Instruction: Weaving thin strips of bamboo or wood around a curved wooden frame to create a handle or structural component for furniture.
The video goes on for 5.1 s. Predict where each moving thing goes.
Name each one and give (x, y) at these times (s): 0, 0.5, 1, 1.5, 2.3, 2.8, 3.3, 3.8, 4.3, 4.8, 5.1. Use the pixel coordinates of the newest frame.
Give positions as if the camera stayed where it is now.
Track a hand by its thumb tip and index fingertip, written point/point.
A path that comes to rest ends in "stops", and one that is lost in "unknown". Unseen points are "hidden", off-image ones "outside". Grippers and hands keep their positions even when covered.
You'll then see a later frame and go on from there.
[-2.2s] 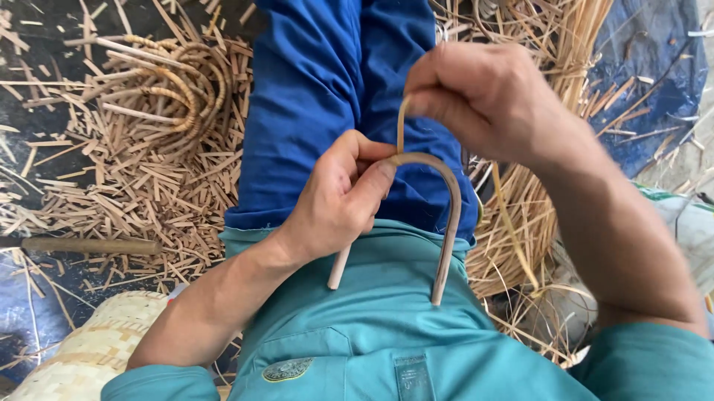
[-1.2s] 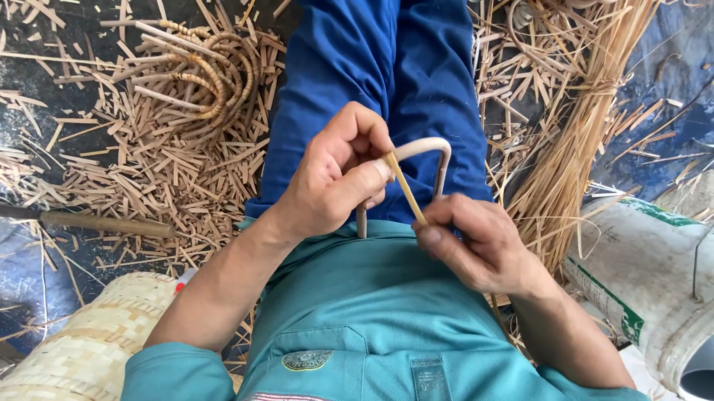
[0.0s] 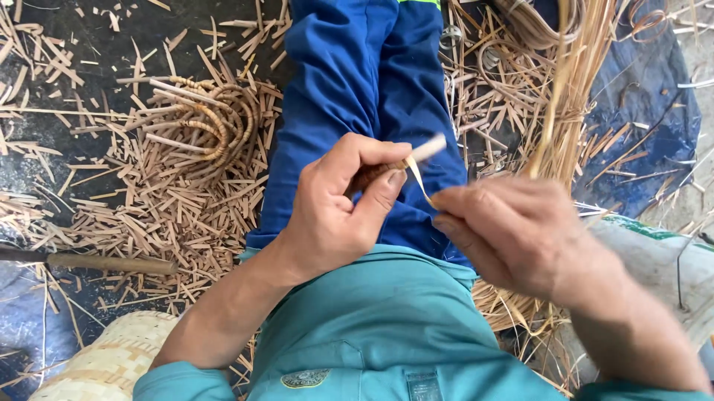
U-shaped wooden handle frame: (408, 159) (409, 153) (413, 132) (401, 136) (443, 173) (435, 199) (457, 175) (410, 153) (412, 171) (405, 167) (407, 170)
thin bamboo wrapping strip: (423, 187) (425, 182) (411, 169) (403, 169) (438, 198) (433, 213) (440, 202) (391, 177) (410, 190) stops
left hand: (397, 176)/(402, 156) (404, 171)/(398, 153) (383, 150)/(392, 138) (362, 142)/(378, 130) (420, 193)/(434, 170) (425, 218)/(422, 195) (441, 194)/(451, 176) (369, 154)/(383, 152) (385, 185)/(404, 169) (384, 173)/(400, 161) (385, 179)/(400, 163)
right hand: (435, 220)/(441, 204) (450, 201)/(445, 206) (435, 204)/(427, 205) (428, 189)/(422, 184) (425, 230)/(427, 214) (446, 218)/(434, 210) (447, 217)/(441, 205) (406, 190)/(400, 187) (420, 203)/(406, 205) (424, 209)/(409, 213) (423, 196)/(413, 204)

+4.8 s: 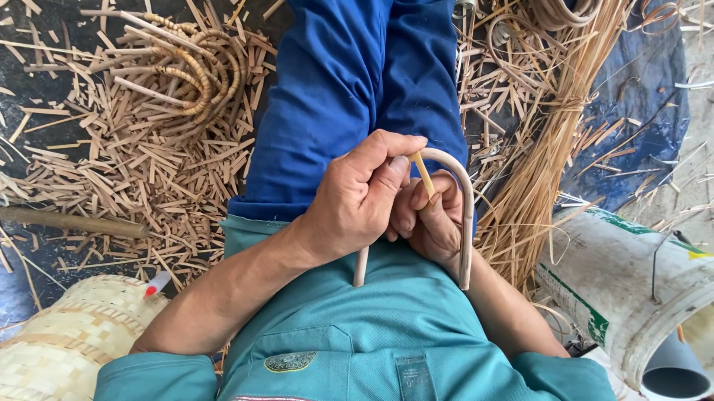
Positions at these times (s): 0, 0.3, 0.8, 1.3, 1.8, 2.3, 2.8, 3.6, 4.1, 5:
U-shaped wooden handle frame: (426, 154) (428, 158) (437, 168) (453, 134) (402, 131) (394, 108) (411, 140) (454, 159) (449, 160) (441, 154)
thin bamboo wrapping strip: (425, 177) (423, 178) (438, 149) (434, 154) (401, 152) (382, 129) (408, 118) (444, 172) (448, 171) (440, 166)
left hand: (403, 159)/(422, 148) (404, 165)/(422, 149) (422, 174)/(424, 164) (424, 145)/(434, 125) (379, 135)/(393, 123) (358, 123)/(370, 109) (388, 147)/(393, 137) (438, 173)/(454, 153) (441, 173)/(440, 154) (433, 169)/(434, 150)
right hand: (437, 200)/(420, 204) (436, 186)/(423, 194) (443, 134)/(456, 125) (432, 183)/(424, 178) (424, 171)/(405, 176) (394, 142)/(390, 141) (412, 102)/(416, 96) (447, 185)/(437, 190) (460, 180)/(449, 171) (449, 174)/(439, 170)

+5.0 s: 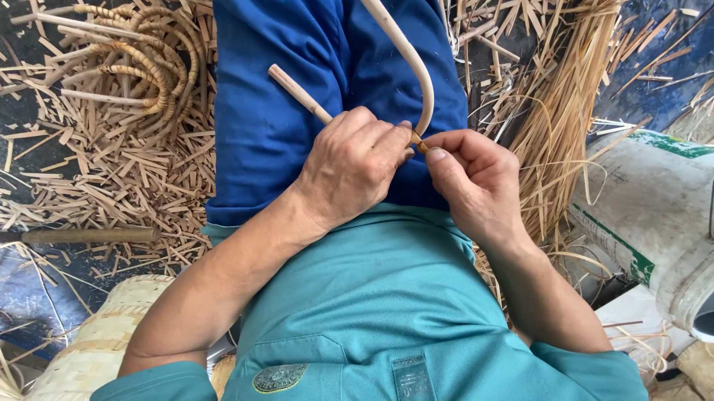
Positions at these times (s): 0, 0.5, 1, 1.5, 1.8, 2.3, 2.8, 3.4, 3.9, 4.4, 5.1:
U-shaped wooden handle frame: (416, 135) (416, 159) (334, 86) (346, 134) (331, 139) (340, 148) (362, 175) (364, 126) (354, 151) (378, 141) (375, 163)
thin bamboo wrapping strip: (422, 145) (424, 171) (355, 113) (357, 160) (349, 166) (357, 113) (367, 220) (391, 149) (357, 140) (398, 161) (402, 166)
left hand: (411, 153)/(406, 132) (404, 179)/(408, 148) (296, 106)/(318, 81) (329, 159)/(342, 123) (317, 152)/(318, 126) (325, 160)/(326, 142) (349, 187)/(356, 155) (363, 149)/(354, 127) (332, 165)/(339, 146) (370, 164)/(376, 127) (378, 182)/(364, 151)
right hand: (433, 153)/(423, 149) (447, 171)/(427, 178) (374, 146)/(359, 143) (363, 190)/(356, 180) (355, 195)/(347, 185) (362, 98)/(354, 107) (406, 274)/(385, 251) (425, 170)/(410, 166) (370, 128)/(360, 125) (396, 174)/(410, 145) (432, 182)/(414, 185)

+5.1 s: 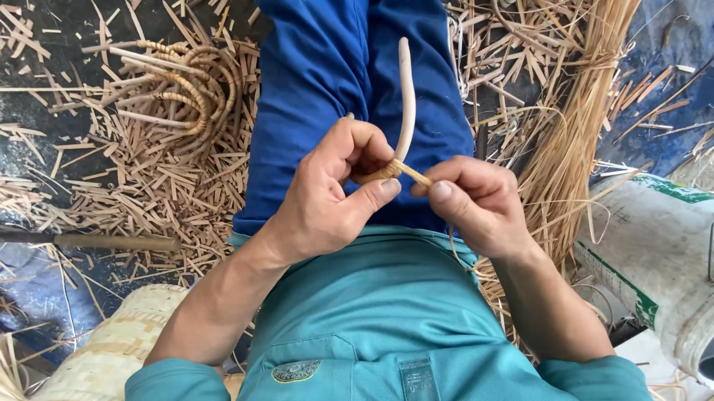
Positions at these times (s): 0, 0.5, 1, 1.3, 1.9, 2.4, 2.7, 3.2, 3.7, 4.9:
U-shaped wooden handle frame: (394, 167) (369, 147) (377, 137) (378, 138) (340, 182) (355, 147) (352, 146) (334, 147) (364, 189) (392, 209)
thin bamboo wrapping strip: (415, 175) (373, 141) (392, 156) (387, 158) (378, 191) (365, 143) (355, 139) (355, 174) (374, 155) (411, 220)
left hand: (395, 184)/(385, 156) (346, 156)/(359, 139) (368, 148)/(373, 122) (360, 158)/(370, 137) (339, 196)/(337, 173) (343, 152)/(351, 141) (349, 156)/(347, 132) (320, 155)/(331, 145) (356, 197)/(359, 186) (383, 229)/(386, 201)
right hand: (443, 189)/(425, 193) (394, 147)/(384, 152) (400, 183)/(418, 163) (385, 191)/(385, 189) (402, 209)/(407, 215) (380, 132)/(371, 133) (364, 129)/(375, 113) (374, 202)/(364, 219) (379, 121)/(378, 130) (434, 235)/(424, 240)

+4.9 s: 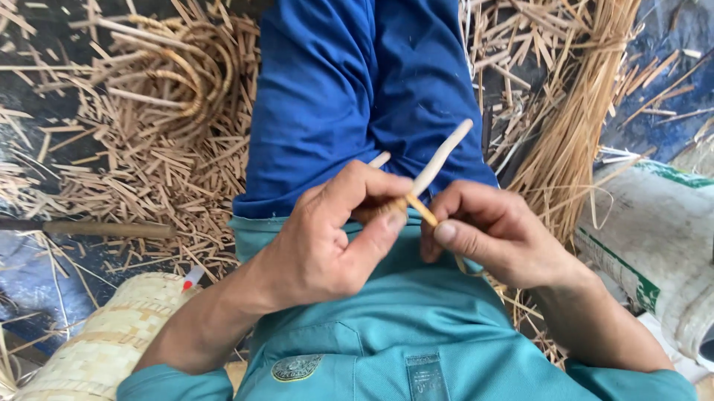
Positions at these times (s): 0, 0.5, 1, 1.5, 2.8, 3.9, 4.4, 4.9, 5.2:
U-shaped wooden handle frame: (407, 199) (377, 203) (370, 160) (355, 169) (396, 162) (106, 36) (355, 82) (346, 59) (340, 61)
thin bamboo wrapping strip: (424, 212) (400, 220) (364, 123) (372, 125) (413, 163) (437, 62) (430, 225) (483, 105) (435, 168)
left hand: (398, 219)/(401, 190) (371, 216)/(371, 193) (358, 170)/(367, 154) (336, 163)/(350, 156) (406, 169)/(400, 152) (104, 69)/(111, 70) (343, 87)/(346, 70) (333, 68)/(334, 49) (333, 59)/(342, 57)
right hand: (447, 227)/(436, 232) (422, 242)/(419, 247) (360, 107)/(363, 99) (374, 98)/(378, 87) (424, 172)/(415, 168) outside (559, 155)/(619, 85) (661, 158)/(649, 136) (592, 228)/(583, 203)

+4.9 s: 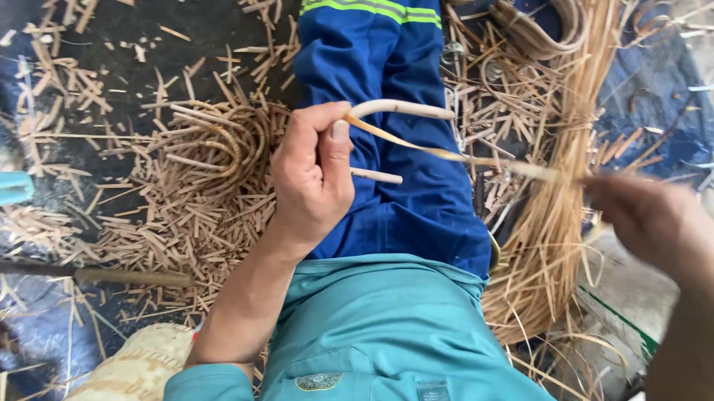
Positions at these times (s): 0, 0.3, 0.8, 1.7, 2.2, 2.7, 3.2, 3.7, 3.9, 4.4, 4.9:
U-shaped wooden handle frame: (349, 116) (344, 118) (375, 147) (401, 178) (368, 143) (393, 173) (388, 171) (389, 171) (380, 166) (339, 134) (339, 123)
thin bamboo wrapping strip: (457, 157) (418, 197) (420, 190) (417, 179) (396, 176) (408, 156) (396, 206) (396, 208) (393, 184) (389, 181) (423, 157)
left hand: (339, 122)/(341, 109) (339, 116)/(345, 115) (369, 145)/(378, 138) (395, 176)/(408, 170) (354, 138)/(372, 136) (391, 175)/(392, 168) (381, 170)/(388, 161) (383, 171)/(393, 162) (373, 165)/(386, 156) (333, 136)/(347, 125) (330, 123)/(344, 112)
right hand: (602, 196)/(591, 179) (556, 254)/(546, 233) (421, 242)/(428, 179) (427, 201)/(433, 176) (420, 199)/(399, 211) (420, 156)/(424, 143) (411, 243)/(409, 246) (408, 246)/(409, 240) (397, 211)/(386, 205) (441, 205)/(433, 203) (608, 199)/(569, 190)

